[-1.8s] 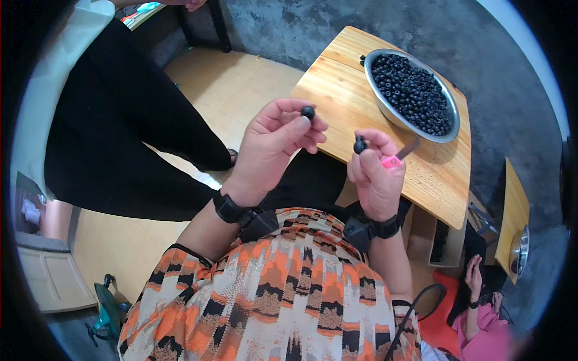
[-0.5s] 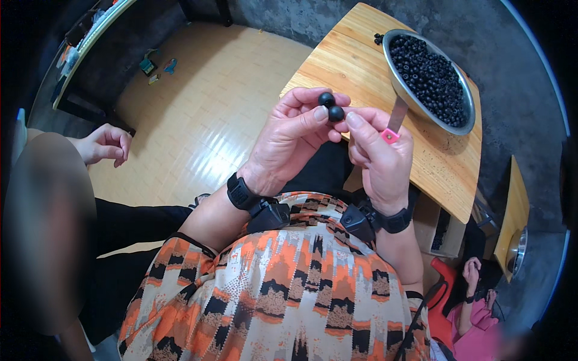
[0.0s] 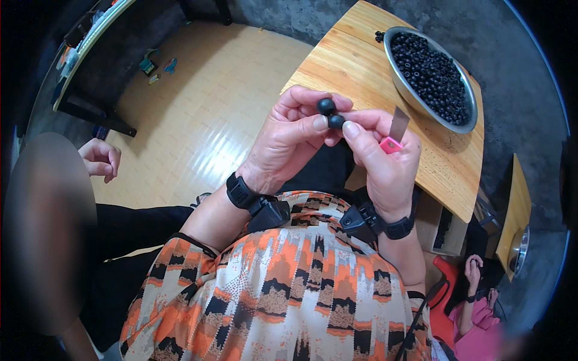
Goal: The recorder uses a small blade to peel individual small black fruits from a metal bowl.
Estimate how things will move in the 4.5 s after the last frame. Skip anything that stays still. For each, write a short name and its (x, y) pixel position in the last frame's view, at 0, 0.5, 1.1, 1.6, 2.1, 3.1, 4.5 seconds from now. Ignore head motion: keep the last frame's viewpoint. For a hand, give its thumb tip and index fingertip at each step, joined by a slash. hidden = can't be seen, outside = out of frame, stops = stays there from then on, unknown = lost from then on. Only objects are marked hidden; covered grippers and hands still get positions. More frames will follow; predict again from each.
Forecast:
small knife with pink handle: (394, 139) (386, 132) (386, 134) (385, 133) (381, 129) (440, 103) (423, 125)
left hand: (318, 120)/(320, 93) (326, 121)/(323, 100) (317, 120)/(319, 91) (322, 122)/(325, 96) (323, 119)/(334, 95) (318, 111)/(327, 100) (365, 109)/(375, 105)
right hand: (351, 129)/(343, 117) (345, 125)/(340, 122) (346, 125)/(337, 121) (342, 124)/(338, 118) (338, 121)/(336, 114) (420, 101)/(419, 102) (384, 119)/(384, 99)

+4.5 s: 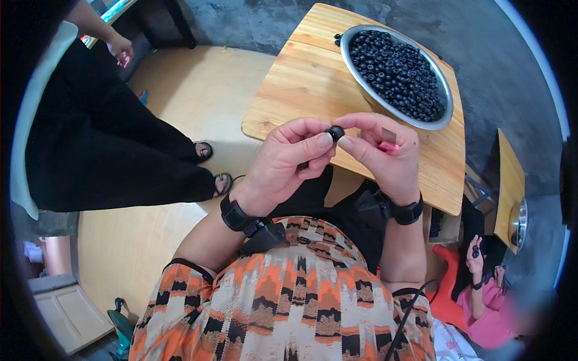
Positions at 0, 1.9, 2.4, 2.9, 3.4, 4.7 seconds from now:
small knife with pink handle: (388, 142) (274, 133) (243, 192) (219, 170) (221, 171) (236, 119)
small round black fruit: (335, 134) (225, 145) (222, 141) (223, 140) (224, 145) (219, 153)
left hand: (321, 136)/(332, 129) (197, 159)/(212, 152) (195, 159)/(202, 148) (195, 159)/(211, 143) (198, 163)/(210, 149) (189, 167)/(204, 162)
right hand: (343, 143)/(340, 121) (227, 143)/(221, 132) (222, 165)/(195, 154) (214, 185)/(239, 168) (217, 183)/(241, 175) (234, 138)/(248, 137)

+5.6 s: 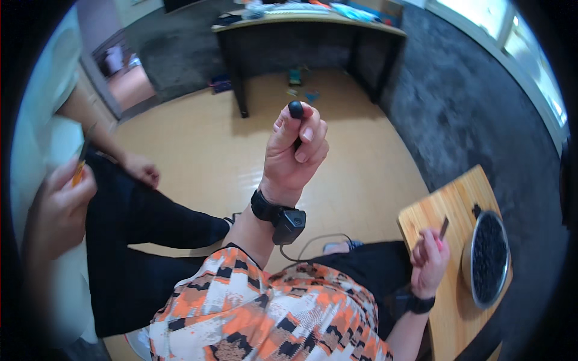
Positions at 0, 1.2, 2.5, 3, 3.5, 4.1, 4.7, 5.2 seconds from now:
small knife with pink handle: (441, 237) (445, 256) (488, 263) (491, 269) (461, 268) (450, 270) (432, 290) (435, 310)
small round black fruit: (295, 109) hidden (258, 141) (258, 141) (258, 141) (312, 170) hidden hidden
small round black fruit: hidden hidden hidden hidden (456, 257) (441, 258) (424, 273) (428, 290)
left hand: (283, 112)/(309, 112) (319, 127)/(340, 133) (411, 234)/(414, 243) (392, 184)/(407, 206) (345, 146)/(384, 168) (323, 151)/(360, 156) (411, 253)/(410, 259) (427, 289)/(428, 289)
right hand: (428, 233)/(425, 235) (436, 251)/(431, 255) (484, 262)/(486, 265) (487, 260)/(491, 259) (454, 261)/(460, 256) (438, 262)/(445, 257) (419, 279)/(429, 271) (424, 300)/(435, 292)

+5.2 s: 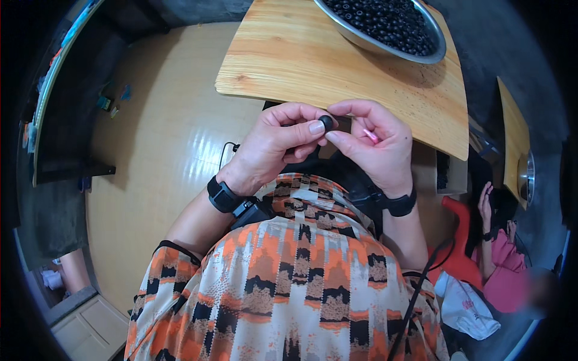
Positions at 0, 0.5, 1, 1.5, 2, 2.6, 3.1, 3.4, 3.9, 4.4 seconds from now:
small knife with pink handle: (368, 133) (376, 136) (388, 134) (390, 125) (364, 139) (359, 140) (378, 105) (386, 137) (362, 127) (374, 126)
small round black fruit: (325, 123) (336, 131) (345, 136) (349, 129) (345, 118) (341, 124) (338, 125) (347, 127) (341, 129) (335, 131)
left hand: (319, 125)/(326, 120) (327, 130)/(339, 123) (335, 133)/(347, 126) (341, 128)/(356, 123) (335, 116)/(351, 110) (330, 124)/(341, 116) (328, 122)/(338, 121) (336, 126)/(347, 122) (330, 133)/(336, 124) (330, 130)/(337, 123)
right hand: (336, 138)/(337, 115) (344, 138)/(346, 121) (357, 135)/(354, 127) (374, 125)/(371, 124) (359, 142)/(368, 145) (352, 145)/(364, 147) (377, 115)/(380, 124) (360, 139)/(364, 123) (346, 131)/(350, 134) (353, 118)/(352, 119)

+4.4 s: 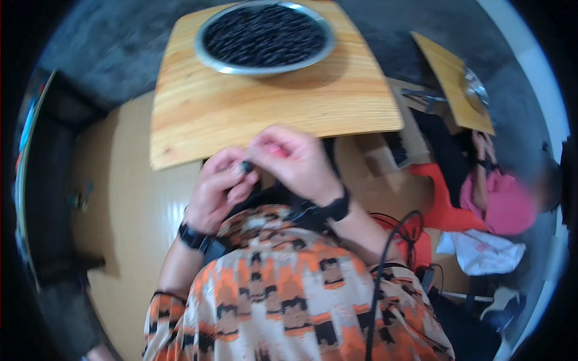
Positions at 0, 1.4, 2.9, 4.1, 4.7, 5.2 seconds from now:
small knife with pink handle: (274, 149) (254, 159) (292, 93) (259, 136) (251, 144) (242, 141)
small round black fruit: (246, 167) (232, 170) (230, 166) hidden hidden hidden
small round black fruit: hidden hidden hidden (230, 144) (220, 156) (218, 164)
left hand: (239, 169)/(246, 160) (225, 169)/(232, 163) (223, 168)/(230, 164) (215, 147)/(233, 148) (207, 161)/(216, 154) (208, 165)/(218, 158)
right hand: (251, 152)/(254, 151) (253, 173)/(267, 170) (272, 94)/(275, 96) (239, 149)/(229, 133) (226, 164)/(219, 147) (222, 158)/(217, 154)

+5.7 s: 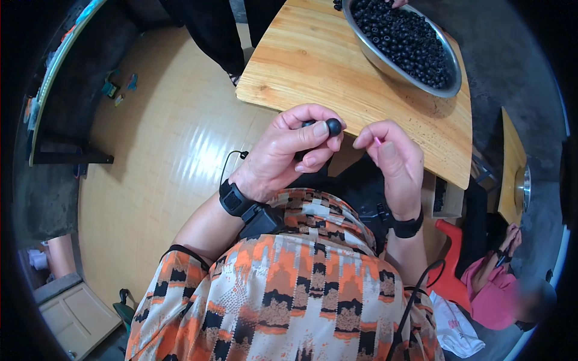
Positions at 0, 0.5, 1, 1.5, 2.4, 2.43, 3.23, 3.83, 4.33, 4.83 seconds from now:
small knife with pink handle: (377, 143) (352, 149) (352, 148) (380, 109) (367, 119) (367, 117) (374, 98) (413, 102) (435, 70) (427, 58)
small round black fruit: (332, 127) (333, 127) (335, 131) (331, 134) (340, 144) (340, 143) (322, 105) (259, 21) (256, 40) hidden
left hand: (323, 122)/(336, 124) (324, 128)/(331, 125) (322, 130)/(330, 129) (325, 131)/(331, 142) (333, 139)/(341, 143) (333, 138)/(341, 142) (313, 102)/(327, 107) (243, 27)/(258, 21) (245, 44)/(258, 37) (282, 71)/(296, 80)
right hand: (372, 140)/(365, 144) (345, 155)/(357, 158) (345, 154)/(358, 157) (376, 120)/(378, 129) (347, 125)/(341, 129) (348, 124)/(341, 128) (353, 99)/(347, 101) (399, 95)/(390, 97) (430, 69)/(431, 69) (428, 62)/(429, 61)

